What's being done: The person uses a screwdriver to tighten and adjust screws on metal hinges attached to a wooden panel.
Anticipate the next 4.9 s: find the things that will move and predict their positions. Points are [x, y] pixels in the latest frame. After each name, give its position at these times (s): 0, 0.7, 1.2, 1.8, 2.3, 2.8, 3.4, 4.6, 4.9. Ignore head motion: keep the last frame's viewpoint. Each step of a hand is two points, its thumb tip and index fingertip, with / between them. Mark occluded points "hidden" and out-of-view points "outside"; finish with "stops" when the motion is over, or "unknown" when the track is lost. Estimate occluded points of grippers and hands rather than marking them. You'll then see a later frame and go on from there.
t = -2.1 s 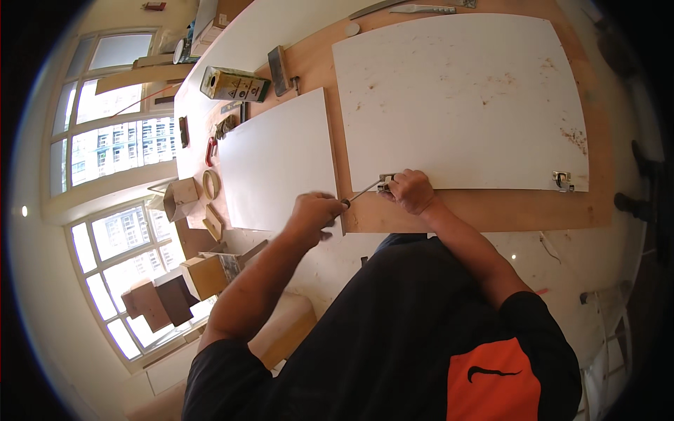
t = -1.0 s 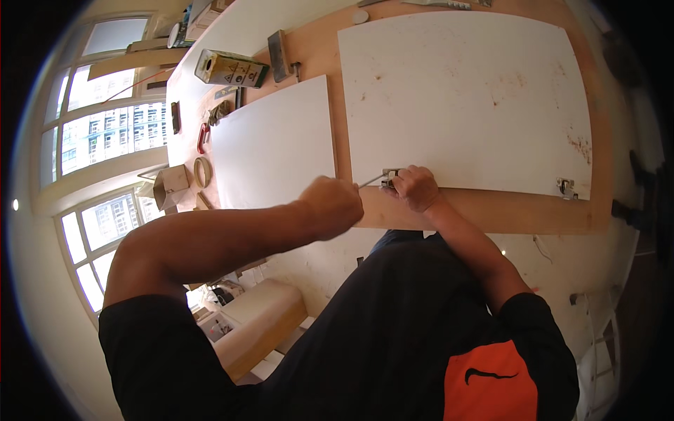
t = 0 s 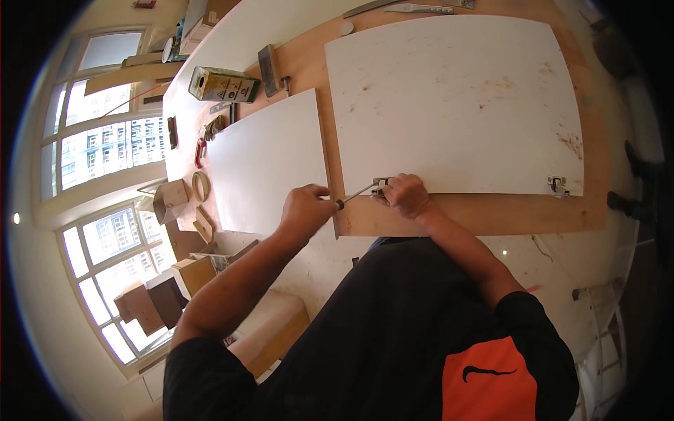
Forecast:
screwdriver with black and orange handle: [345, 200] [361, 199] [350, 189] [337, 165] [341, 189] [336, 171] [369, 186] [571, 205] [563, 203]
left hand: [331, 206]/[331, 196] [342, 219]/[338, 212] [330, 193]/[325, 193] [324, 190]/[317, 190] [347, 214]/[346, 215] [340, 195]/[338, 197] [361, 218]/[364, 208] [553, 225]/[554, 200] [540, 221]/[545, 201]
right hand: [378, 195]/[391, 191] [377, 192]/[389, 189] [376, 191]/[389, 188] [430, 196]/[441, 199] [454, 225]/[450, 217] [444, 215]/[440, 214] [469, 222]/[466, 222] [595, 176]/[592, 175] [597, 184]/[597, 179]

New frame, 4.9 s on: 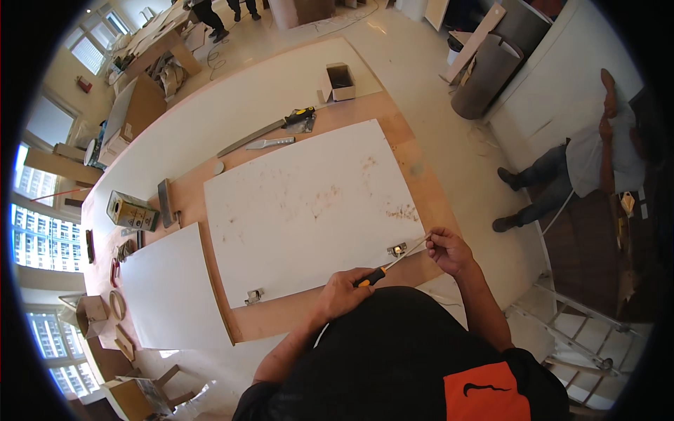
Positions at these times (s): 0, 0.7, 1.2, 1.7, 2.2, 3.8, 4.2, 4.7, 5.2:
screwdriver with black and orange handle: [390, 264] [404, 256] [427, 255] [433, 250] [433, 246] [419, 260] [421, 259] [418, 255] [417, 252]
left hand: [370, 286]/[374, 270] [386, 275]/[386, 264] [413, 275]/[411, 266] [420, 270]/[418, 257] [417, 265]/[415, 254] [416, 284]/[411, 269] [416, 279]/[413, 269] [420, 279]/[413, 271] [428, 275]/[417, 270]
right hand: [434, 233]/[432, 229] [438, 223]/[436, 222] [453, 222]/[451, 221] [453, 218]/[453, 219] [456, 213]/[455, 212] [421, 224]/[421, 227] [406, 244]/[407, 246] [400, 249]/[403, 252] [400, 252]/[404, 253]

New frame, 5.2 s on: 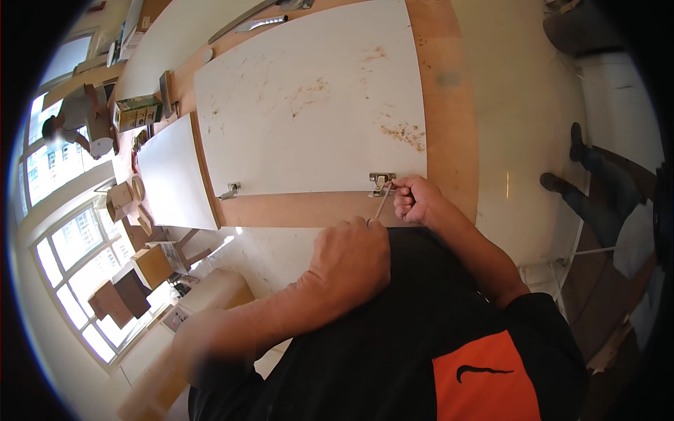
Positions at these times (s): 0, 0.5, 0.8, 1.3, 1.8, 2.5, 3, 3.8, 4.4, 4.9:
screwdriver with black and orange handle: [378, 212] [379, 208] [380, 206] [379, 206] [379, 206] [380, 203] [382, 207] [388, 195] [368, 212] [361, 199]
left hand: [374, 250]/[367, 235] [377, 249]/[371, 223] [377, 248]/[370, 222] [378, 247]/[371, 220] [379, 248]/[372, 220] [372, 236]/[367, 226] [373, 235]/[365, 229] [364, 216]/[360, 206] [349, 228]/[350, 213] [353, 206]/[343, 206]
right hand: [393, 178]/[396, 181] [393, 182]/[391, 185] [394, 183]/[390, 184] [394, 184]/[389, 185] [394, 183]/[389, 184] [392, 180]/[389, 183] [385, 177]/[384, 180] [395, 182]/[394, 184] [354, 215]/[356, 205] [350, 203]/[358, 195]

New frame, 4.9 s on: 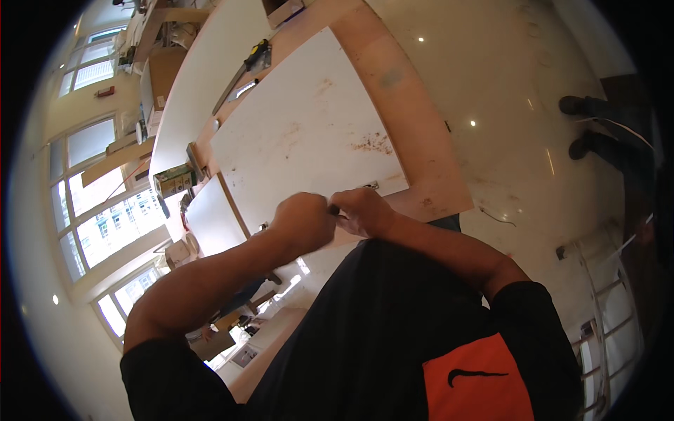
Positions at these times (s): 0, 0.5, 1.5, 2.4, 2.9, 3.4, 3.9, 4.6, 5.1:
screwdriver with black and orange handle: [334, 209] [334, 217] [354, 204] [342, 212] [354, 212] [346, 213] stops
left hand: [327, 216]/[321, 218] [334, 212]/[331, 225] [331, 229]/[328, 225] [330, 211]/[325, 210] [336, 225]/[331, 225] [337, 223]/[334, 227] [330, 210]/[333, 213] [331, 214]/[334, 217] [336, 216]/[330, 206]
right hand: [333, 216]/[338, 208] [349, 211]/[351, 203] [385, 182]/[385, 184] [383, 186]/[387, 186] [383, 190]/[385, 188] [381, 186]/[383, 185] stops

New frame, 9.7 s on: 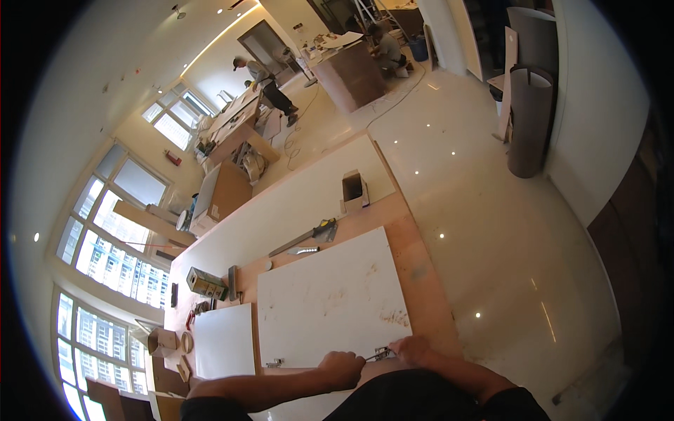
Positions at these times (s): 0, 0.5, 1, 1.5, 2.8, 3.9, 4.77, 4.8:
screwdriver with black and orange handle: [368, 359] [367, 356] [364, 365] [361, 356] [367, 353] [347, 368] [342, 363] [342, 362]
left hand: [359, 365]/[355, 360] [352, 363]/[349, 361] [360, 366]/[353, 371] [356, 354]/[354, 358] [359, 354]/[355, 354] [341, 381]/[345, 379] [340, 380]/[345, 373] [339, 380]/[345, 373]
right hand: [395, 349]/[394, 346] [396, 348]/[394, 346] [397, 357]/[394, 354] [396, 346]/[396, 346] [399, 350]/[394, 346] [440, 337]/[434, 334] [401, 318]/[400, 318] [399, 319]/[398, 318]

